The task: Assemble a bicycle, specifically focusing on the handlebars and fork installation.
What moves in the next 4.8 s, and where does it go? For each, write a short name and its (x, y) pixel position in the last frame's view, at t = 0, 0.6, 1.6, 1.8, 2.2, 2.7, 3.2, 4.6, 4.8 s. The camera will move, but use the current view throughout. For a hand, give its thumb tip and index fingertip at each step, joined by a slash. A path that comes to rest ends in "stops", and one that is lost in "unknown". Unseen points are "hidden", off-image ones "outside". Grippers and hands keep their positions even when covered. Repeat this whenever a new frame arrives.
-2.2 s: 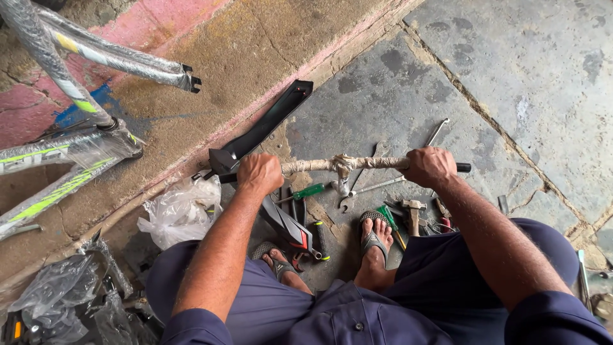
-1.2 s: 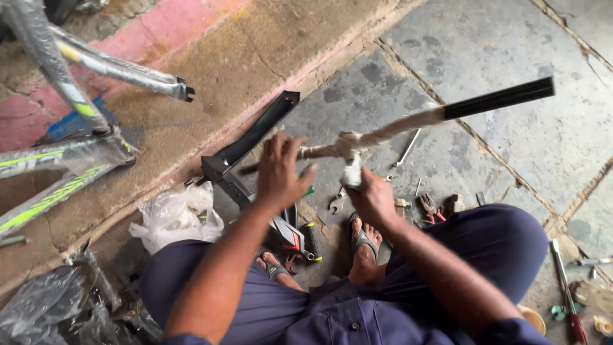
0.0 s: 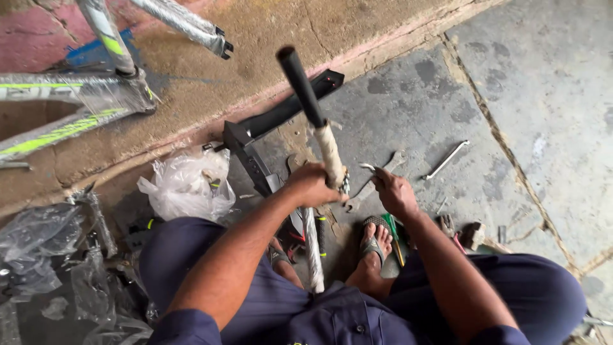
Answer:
paper-wrapped black handlebar with stem: (335, 175) (338, 171) (337, 169) (339, 172) (334, 170) (341, 172) (349, 169) (339, 165) (339, 166)
silver offset ring spanner: (377, 172) (403, 169) (404, 168) (411, 170) (357, 192) (398, 186) (408, 145) (389, 144) (396, 149)
left hand: (347, 201)/(334, 184) (338, 188)/(331, 179) (337, 184)/(332, 181) (337, 184)/(332, 182) (336, 185)/(330, 178) (341, 185)/(335, 177) (351, 183)/(343, 177) stops
right hand: (375, 181)/(376, 176) (366, 182)/(372, 180) (364, 182)/(373, 183) (363, 184)/(382, 185) (352, 191)/(355, 195) (354, 189)/(372, 190) (373, 184)/(387, 181) (365, 179)/(371, 176) (371, 179)/(375, 175)

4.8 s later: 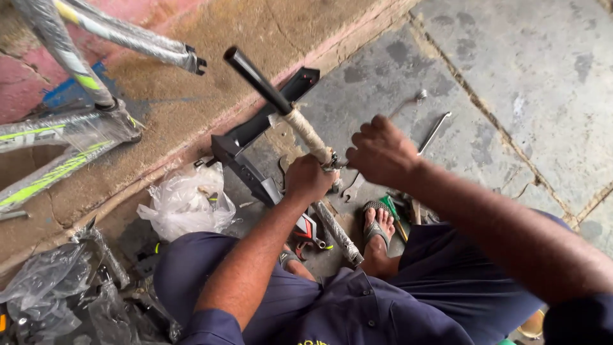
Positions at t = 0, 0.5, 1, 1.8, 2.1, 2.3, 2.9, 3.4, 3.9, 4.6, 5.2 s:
paper-wrapped black handlebar with stem: (326, 157) (328, 158) (332, 162) (333, 171) (332, 170) (330, 172) (337, 181) (333, 173) (337, 176) (326, 184) (324, 176)
silver offset ring spanner: (377, 130) (364, 174) (394, 161) (396, 182) (395, 190) (380, 187) (352, 208) (366, 211) (402, 196) (356, 214) (360, 209)
left hand: (337, 172)/(327, 167) (335, 170)/(326, 160) (339, 178)/(328, 168) (336, 185)/(326, 174) (338, 186)/(326, 176) (338, 186)/(325, 175) (335, 192)/(329, 186) (341, 193)/(326, 184) (343, 191)/(333, 182) (330, 196)/(320, 193) (331, 197)/(316, 187)
right hand: (358, 164)/(362, 160) (353, 171)/(368, 170) (360, 178)/(378, 171) (352, 193)/(379, 190) (355, 193)/(379, 194) (372, 200)/(384, 196) (337, 203)/(341, 202) (351, 216)/(354, 211) (365, 197)/(374, 198) (344, 216)/(354, 217) (352, 211)/(352, 205)

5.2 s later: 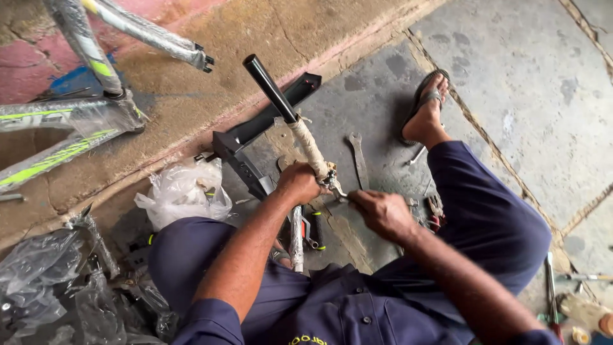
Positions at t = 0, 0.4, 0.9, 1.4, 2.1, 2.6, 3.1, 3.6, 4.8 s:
silver offset ring spanner: (358, 202) (364, 191) (372, 201) (331, 206) (366, 187) (363, 195) (345, 192) (387, 172) (338, 206)
right hand: (351, 203)/(350, 198) (352, 193)/(353, 190) (366, 207)/(383, 216) (321, 215)/(325, 203) (355, 191)/(361, 187) (360, 202)/(377, 208) (331, 197)/(341, 194) (354, 182)/(363, 179) (325, 206)/(336, 207)

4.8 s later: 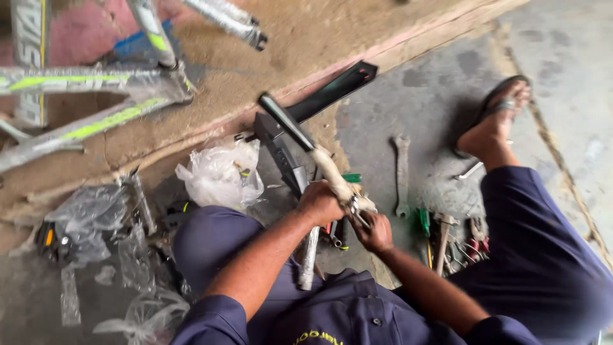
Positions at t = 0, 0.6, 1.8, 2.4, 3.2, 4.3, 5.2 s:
paper-wrapped black handlebar with stem: (346, 197) (344, 189) (336, 194) (336, 188) (343, 198) (334, 170) (431, 193)
silver offset ring spanner: (364, 221) (403, 223) (356, 225) (378, 224) (397, 228) hidden hidden
left hand: (353, 203)/(352, 192) (351, 203)/(343, 191) (344, 203)/(344, 192) (343, 205)/(334, 194) (345, 208)/(341, 201) (354, 194)/(348, 168) (380, 288)/(361, 263)
right hand: (350, 218)/(362, 222) (376, 219)/(386, 217) (348, 228)/(351, 223) (364, 224)/(368, 221) (389, 238)/(413, 248) (373, 247)/(378, 237) (425, 178)/(423, 179)

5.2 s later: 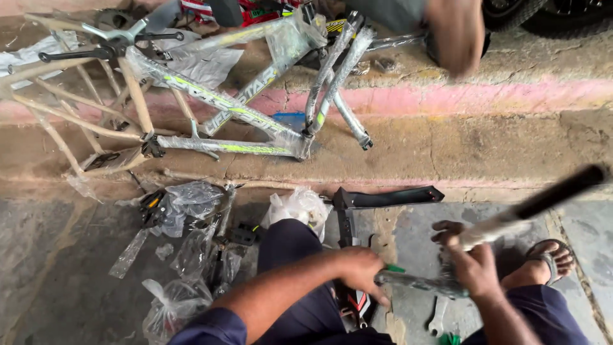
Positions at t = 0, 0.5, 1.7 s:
paper-wrapped black handlebar with stem: (458, 251) (442, 269) (419, 220)
left hand: (391, 301)/(381, 287) (397, 292)/(378, 286) (408, 259)/(397, 246)
right hand: (456, 244)/(455, 248) (416, 250)/(423, 250) (426, 225)/(435, 209)

